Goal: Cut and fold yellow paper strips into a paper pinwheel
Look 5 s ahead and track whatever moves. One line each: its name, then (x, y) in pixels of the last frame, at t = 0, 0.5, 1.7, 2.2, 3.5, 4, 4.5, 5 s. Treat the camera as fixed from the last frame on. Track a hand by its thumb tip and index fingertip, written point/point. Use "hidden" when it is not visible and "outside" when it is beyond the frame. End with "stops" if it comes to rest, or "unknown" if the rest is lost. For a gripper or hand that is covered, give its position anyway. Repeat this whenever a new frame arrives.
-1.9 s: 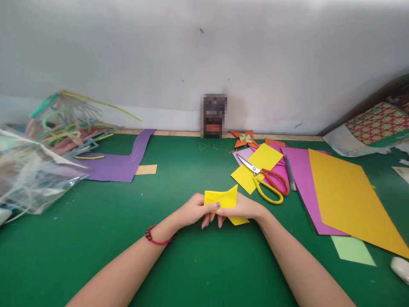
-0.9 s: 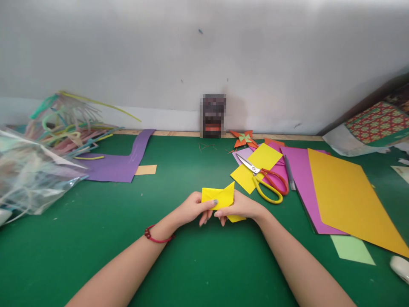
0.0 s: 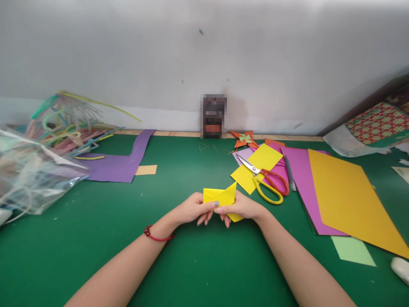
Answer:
folded yellow paper pinwheel: (222, 199) (222, 200) (221, 203) (223, 202) (227, 208) (227, 212) (226, 209) (227, 209)
left hand: (219, 205)/(215, 220) (218, 203)/(215, 219) (220, 211)/(218, 225) (218, 205)/(212, 225) (223, 215)/(225, 221) (219, 201)/(210, 216) stops
right hand: (215, 212)/(218, 215) (217, 197)/(215, 206) (218, 194)/(213, 201) (217, 193)/(217, 200) (221, 200)/(223, 209) (221, 204)/(223, 212) (221, 219)/(215, 212) (222, 218)/(217, 212)

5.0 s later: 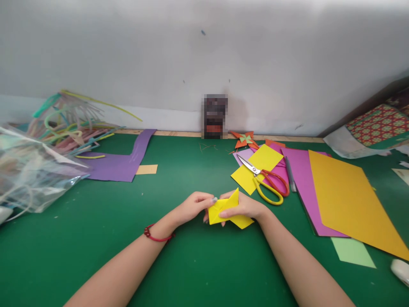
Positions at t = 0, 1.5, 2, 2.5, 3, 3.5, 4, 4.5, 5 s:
folded yellow paper pinwheel: (227, 209) (220, 193) (219, 186) (220, 185) (223, 193) (219, 197) (220, 203) (218, 199) (220, 186)
left hand: (218, 200)/(210, 214) (207, 191)/(217, 198) (211, 185)/(210, 191) (210, 184)/(209, 190) (220, 198)/(217, 197) (212, 193)/(212, 195) (216, 199)/(217, 199) (215, 197)/(220, 194) (215, 192)/(218, 189)
right hand: (222, 218)/(217, 212) (222, 197)/(208, 195) (235, 185)/(228, 168) (242, 176)/(227, 178) (226, 182)/(223, 184) (222, 207)/(220, 191) (222, 213)/(222, 201) (223, 200)/(225, 198) (220, 196)/(216, 179)

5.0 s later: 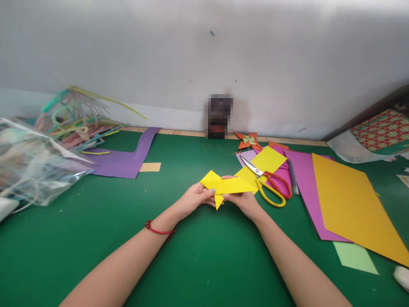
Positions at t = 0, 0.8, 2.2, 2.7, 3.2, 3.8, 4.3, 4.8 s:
folded yellow paper pinwheel: (223, 186) (227, 194) (227, 194) (225, 198) stops
left hand: (218, 192)/(221, 189) (224, 202)/(225, 207) (222, 208)/(225, 205) (222, 211)/(224, 214) (220, 212)/(224, 216) (218, 214)/(226, 211) (218, 212)/(223, 219) (219, 213)/(221, 220)
right hand: (222, 195)/(219, 179) (221, 192)/(221, 194) (220, 194)/(217, 190) (218, 198)/(217, 194) stops

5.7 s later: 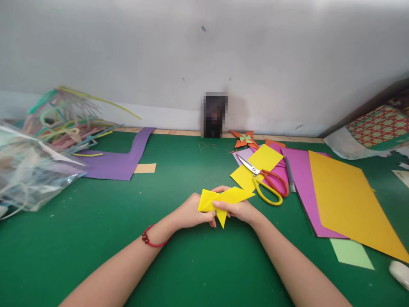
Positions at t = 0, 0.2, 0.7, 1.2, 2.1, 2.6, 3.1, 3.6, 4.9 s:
folded yellow paper pinwheel: (221, 201) (222, 196) (218, 195) (218, 189) (215, 189) (217, 194) (220, 190) stops
left hand: (214, 217)/(223, 217) (219, 206)/(221, 214) (213, 197)/(217, 201) (213, 192)/(213, 183) (210, 185)/(210, 180) (217, 194)/(214, 188) (220, 193)/(214, 191) (220, 194)/(217, 191) (226, 200)/(225, 208)
right hand: (213, 204)/(210, 197) (214, 197)/(210, 187) (217, 205)/(218, 195) (216, 199)/(215, 185) (214, 198)/(215, 189) (213, 196)/(217, 189) (218, 187)/(225, 190) (219, 186)/(230, 191) (220, 187)/(227, 186)

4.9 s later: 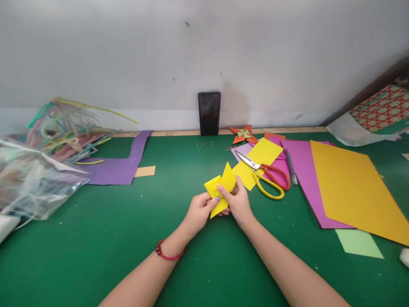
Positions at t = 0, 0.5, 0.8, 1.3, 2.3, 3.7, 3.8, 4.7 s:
folded yellow paper pinwheel: (220, 189) (221, 192) (221, 192) (221, 193) (221, 200) (223, 201) stops
left hand: (225, 198)/(225, 205) (223, 200)/(227, 207) (223, 200)/(229, 208) (223, 200)/(230, 211) (227, 212)/(231, 227) (228, 210)/(227, 236) (227, 211)/(226, 236) (224, 212)/(225, 233)
right hand: (218, 185)/(226, 184) (221, 194)/(220, 202) (221, 195)/(222, 211) (219, 193)/(224, 214) (218, 198)/(223, 214) (217, 198)/(224, 213) (219, 198)/(225, 214) (216, 203)/(221, 216)

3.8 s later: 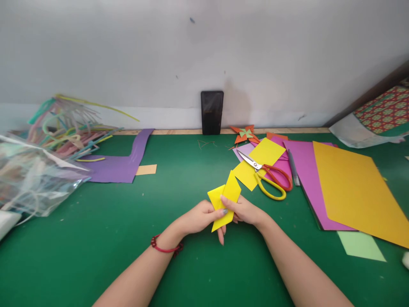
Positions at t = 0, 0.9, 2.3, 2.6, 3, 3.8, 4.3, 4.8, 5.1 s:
left hand: (229, 211)/(227, 236) (225, 212)/(226, 233) (227, 209)/(227, 226) (228, 212)/(233, 217) (229, 217)/(231, 213) (231, 219)/(235, 217) (229, 212)/(227, 233) stops
right hand: (220, 198)/(226, 213) (218, 203)/(222, 216) (221, 194)/(237, 216) (218, 198)/(231, 216) (218, 204)/(228, 219) (216, 206)/(219, 214) (219, 198)/(223, 208) (217, 204)/(219, 211) (218, 206)/(219, 212)

